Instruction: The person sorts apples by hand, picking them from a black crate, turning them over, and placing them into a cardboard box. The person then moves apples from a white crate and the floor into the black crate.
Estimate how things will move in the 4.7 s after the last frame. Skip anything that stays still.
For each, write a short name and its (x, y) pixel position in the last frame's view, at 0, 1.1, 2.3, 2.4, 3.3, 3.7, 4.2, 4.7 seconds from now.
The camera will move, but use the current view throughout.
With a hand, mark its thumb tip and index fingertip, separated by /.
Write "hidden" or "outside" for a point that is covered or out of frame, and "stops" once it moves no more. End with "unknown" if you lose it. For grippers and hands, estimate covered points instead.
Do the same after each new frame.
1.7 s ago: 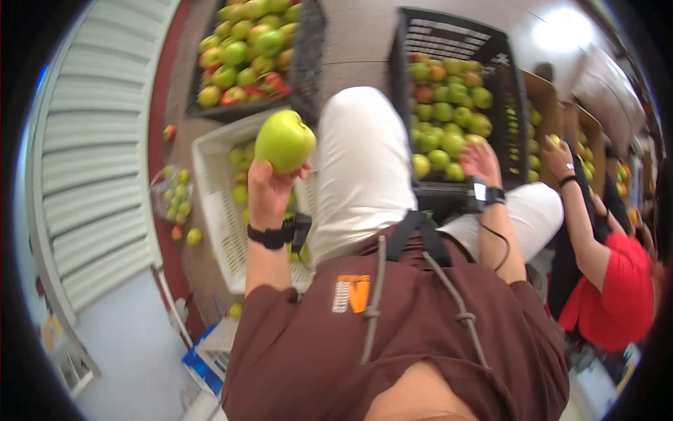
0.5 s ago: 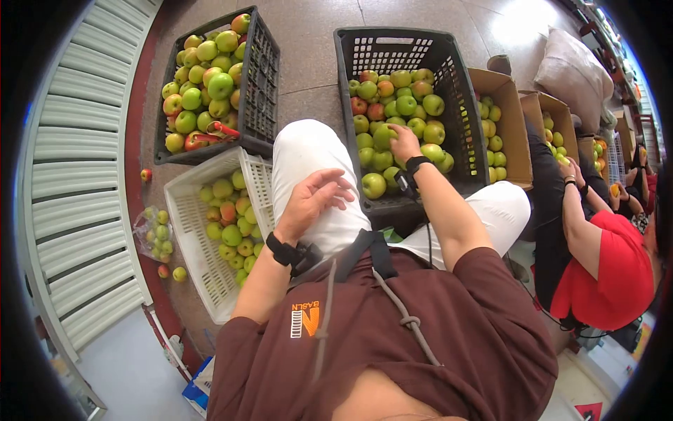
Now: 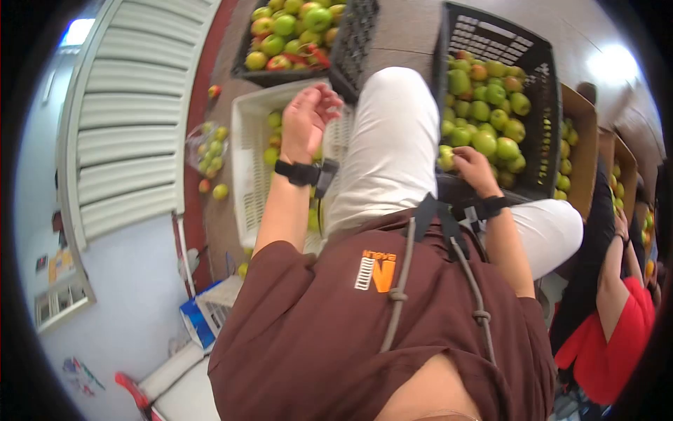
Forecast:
yellow-green apple: hidden (324, 151) (334, 149) (389, 144) (438, 152) (460, 136) (483, 144) (483, 144)
pale green apple: hidden hidden (379, 155) (422, 156) (479, 132) hidden hidden hidden
left hand: (313, 93)/(324, 88) (326, 152)/(310, 149) (314, 148)/(363, 141) (379, 138)/(413, 142) (449, 150)/(458, 137) (445, 132)/(459, 133) (432, 127)/(454, 137) (351, 121)/(376, 129)
right hand: (454, 157)/(453, 152) (455, 155)/(454, 153) (444, 148)/(437, 137) (436, 165)/(427, 144) (477, 132)/(478, 123) (472, 124)/(464, 125) (514, 171)/(507, 166) (487, 299)/(487, 291)

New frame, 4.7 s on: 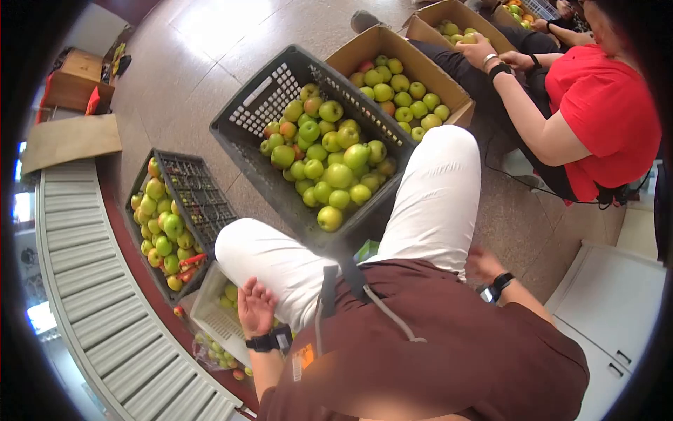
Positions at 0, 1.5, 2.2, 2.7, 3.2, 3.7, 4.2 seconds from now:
white plastic crate: (223, 310) (223, 310) (223, 310) (223, 310) (223, 310) (250, 333) (258, 328)
left hand: (237, 291)/(252, 280) (320, 349)/(324, 352) (252, 314)/(247, 304) (254, 36)/(265, 40) (179, 254)/(181, 250) (232, 262)/(231, 265) (262, 262)/(262, 260)
right hand: (469, 257)/(465, 250) (487, 66)/(484, 64) (535, 290)/(535, 290) (439, 244)/(437, 237) (286, 249)/(276, 248) (320, 230)/(321, 223) (320, 231)/(321, 224)

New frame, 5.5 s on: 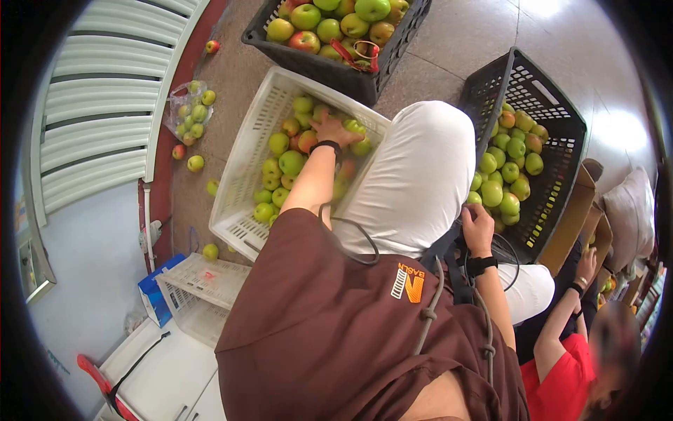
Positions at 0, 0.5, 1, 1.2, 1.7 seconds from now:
green apple: hidden (302, 133) (354, 132) (351, 128) (340, 122)
left hand: (361, 140)/(341, 120) (304, 129)/(303, 129) (348, 128)/(348, 135) (342, 122)/(355, 125) (329, 113)/(344, 113)

